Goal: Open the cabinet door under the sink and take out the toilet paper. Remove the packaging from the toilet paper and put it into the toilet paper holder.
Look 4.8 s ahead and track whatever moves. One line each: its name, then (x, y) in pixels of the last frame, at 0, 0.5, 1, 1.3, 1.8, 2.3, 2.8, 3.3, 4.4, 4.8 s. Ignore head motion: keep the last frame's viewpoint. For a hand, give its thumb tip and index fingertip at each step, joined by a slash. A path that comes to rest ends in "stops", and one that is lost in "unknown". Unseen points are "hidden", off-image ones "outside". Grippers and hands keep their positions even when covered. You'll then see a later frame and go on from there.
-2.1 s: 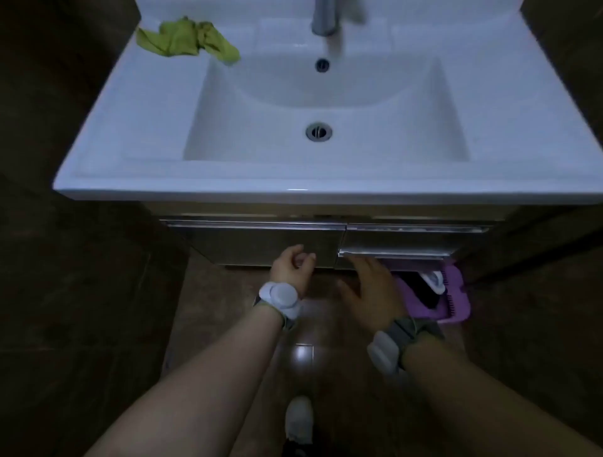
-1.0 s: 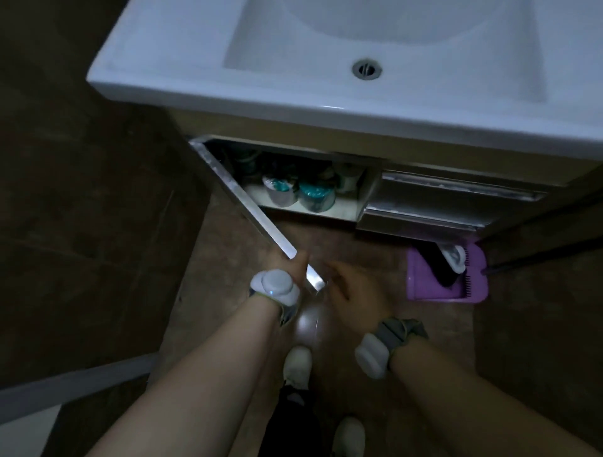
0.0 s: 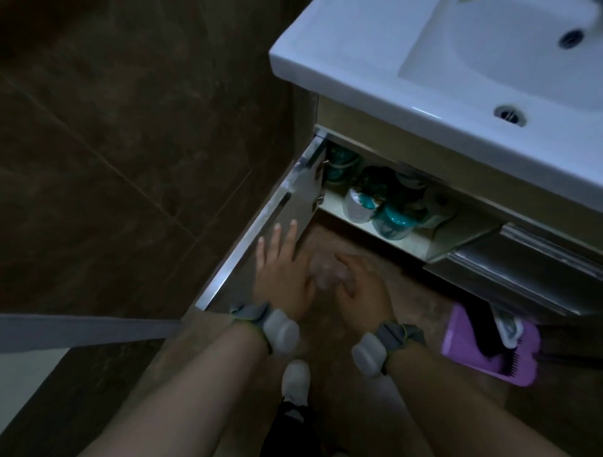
white toilet paper roll: (395, 220) (395, 220) (388, 221) (396, 234) outside hidden hidden hidden hidden hidden
teal plastic wrapper: (395, 220) (395, 220) (388, 221) (396, 234) outside hidden hidden hidden hidden hidden
left hand: (321, 264)/(315, 233) (346, 254)/(349, 223) (352, 252)/(357, 224) (354, 261)/(351, 232) (489, 286)/(504, 299) unknown
right hand: (335, 277)/(335, 257) (388, 234)/(407, 211) (389, 229)/(400, 213) (398, 250)/(411, 231) outside unknown

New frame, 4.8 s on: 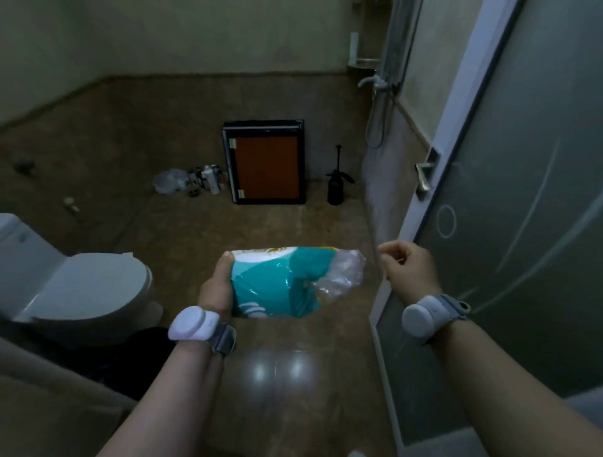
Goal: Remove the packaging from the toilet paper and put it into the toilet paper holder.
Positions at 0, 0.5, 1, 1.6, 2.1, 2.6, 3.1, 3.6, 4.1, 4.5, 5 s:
white toilet paper roll: (269, 282) (252, 236) (205, 189) (182, 161) (157, 170) (100, 153) (60, 152) (49, 155) (30, 174) (23, 179) (22, 179)
teal plastic wrapper: (287, 281) (267, 229) (217, 173) (193, 147) (169, 157) (102, 152) (61, 151) (50, 154) (34, 164) (27, 173) (27, 172)
left hand: (233, 252)/(249, 268) (225, 216)/(240, 227) (181, 181)/(191, 186) (153, 147)/(159, 166) (120, 161)/(132, 175) (120, 155)/(99, 155) (90, 169)/(21, 144) (77, 166)/(10, 157) (65, 182)/outside (55, 187)/outside (57, 187)/outside
right hand: (380, 255)/(375, 251) (310, 218)/(312, 218) (256, 166)/(257, 157) (220, 142)/(217, 135) (193, 144)/(196, 148) (120, 159)/(92, 145) (84, 161)/(64, 152) (62, 149)/(46, 154) (43, 147)/(54, 151) (43, 157)/(38, 161) (36, 151)/(32, 153)

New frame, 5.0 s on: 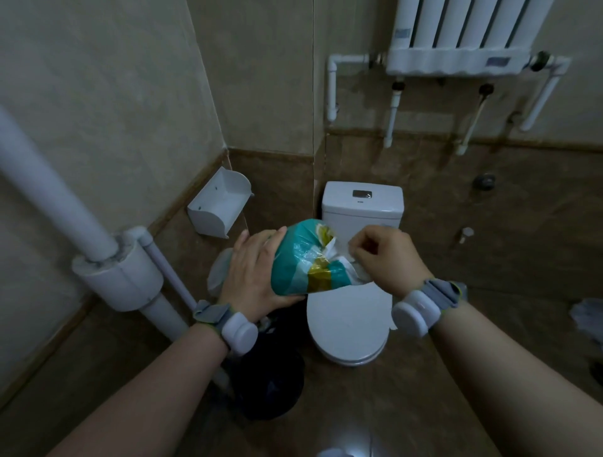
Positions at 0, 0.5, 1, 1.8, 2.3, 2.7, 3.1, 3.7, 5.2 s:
white toilet paper roll: (296, 258) (291, 262) (294, 269) (305, 267) (309, 275) (341, 277) (343, 269) (339, 256) (329, 260)
teal plastic wrapper: (308, 258) (310, 262) (314, 269) (319, 264) (313, 269) (341, 280) (343, 275) (339, 262) (331, 266)
left hand: (304, 296)/(280, 228) (298, 301)/(279, 229) (299, 309)/(284, 237) (317, 305)/(303, 235) (332, 285)/(287, 237) (318, 250)/(321, 255) (328, 257)/(322, 248) (301, 244)/(310, 218) (325, 254)/(296, 233)
right hand: (356, 247)/(350, 245) (374, 242)/(367, 242) (358, 262)/(352, 226) (332, 253)/(339, 259) (369, 249)/(372, 245) (346, 276)/(364, 246) (344, 267)/(354, 240) (351, 242)/(338, 239) (346, 233)/(345, 223)

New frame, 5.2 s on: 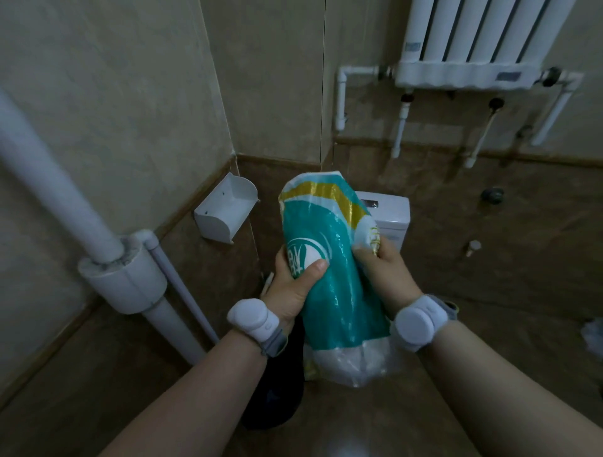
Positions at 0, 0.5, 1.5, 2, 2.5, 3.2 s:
white toilet paper roll: (332, 271) (335, 271) (338, 291) (336, 276) (277, 267) (228, 217)
teal plastic wrapper: (334, 277) (335, 277) (337, 295) (358, 276) (300, 271) (302, 255)
left hand: (328, 265)/(299, 242) (319, 253)/(312, 250) (332, 263)/(310, 260) (317, 259)/(323, 267) (267, 260)/(276, 266) (221, 206)/(220, 218)
right hand: (350, 245)/(349, 234) (351, 245)/(356, 220) (342, 266)/(341, 235) (365, 260)/(370, 218) (290, 248)/(300, 244) (275, 226)/(289, 226)

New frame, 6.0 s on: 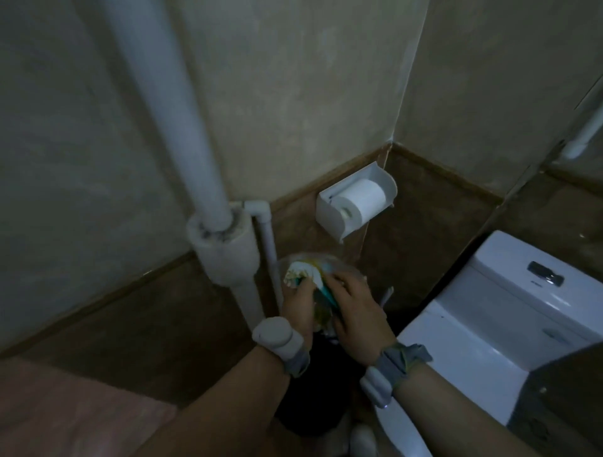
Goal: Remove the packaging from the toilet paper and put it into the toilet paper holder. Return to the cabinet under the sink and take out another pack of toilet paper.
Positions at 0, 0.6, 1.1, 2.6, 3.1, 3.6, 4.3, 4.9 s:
teal plastic wrapper: (314, 287) (282, 394) (298, 388) (288, 436) hidden hidden hidden hidden
left hand: (313, 276)/(318, 270) (284, 368)/(282, 348) (296, 377)/(268, 353) (256, 330)/(243, 300) outside outside outside outside
right hand: (332, 307)/(325, 272) (293, 410)/(290, 366) (320, 403)/(321, 378) (275, 327)/(282, 300) outside/(13, 288) outside outside outside

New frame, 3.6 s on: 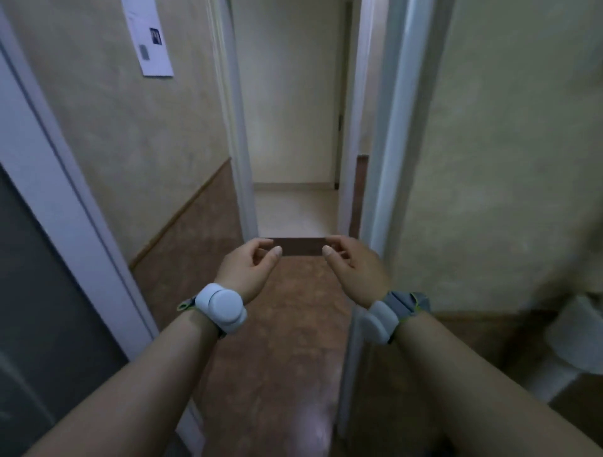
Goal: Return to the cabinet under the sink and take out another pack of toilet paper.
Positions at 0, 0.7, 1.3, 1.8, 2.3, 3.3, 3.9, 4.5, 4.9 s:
white and teal wrapped toilet paper pack: hidden hidden (449, 247) (449, 247) (449, 247) (449, 247) (449, 247) (447, 247) (441, 236)
left hand: (277, 247)/(274, 242) (253, 195)/(250, 191) (272, 160)/(271, 159) (326, 159)/(326, 158) (368, 162)/(369, 162) (417, 198)/(418, 200) (425, 235)/(427, 235) (425, 246)/(427, 245) (426, 232)/(429, 232)
right hand: (323, 246)/(324, 240) (279, 185)/(284, 180) (294, 157)/(299, 156) (344, 156)/(349, 158) (384, 160)/(387, 164) (433, 204)/(439, 206) (436, 238)/(446, 239) (445, 245)/(453, 243) (434, 236)/(442, 234)

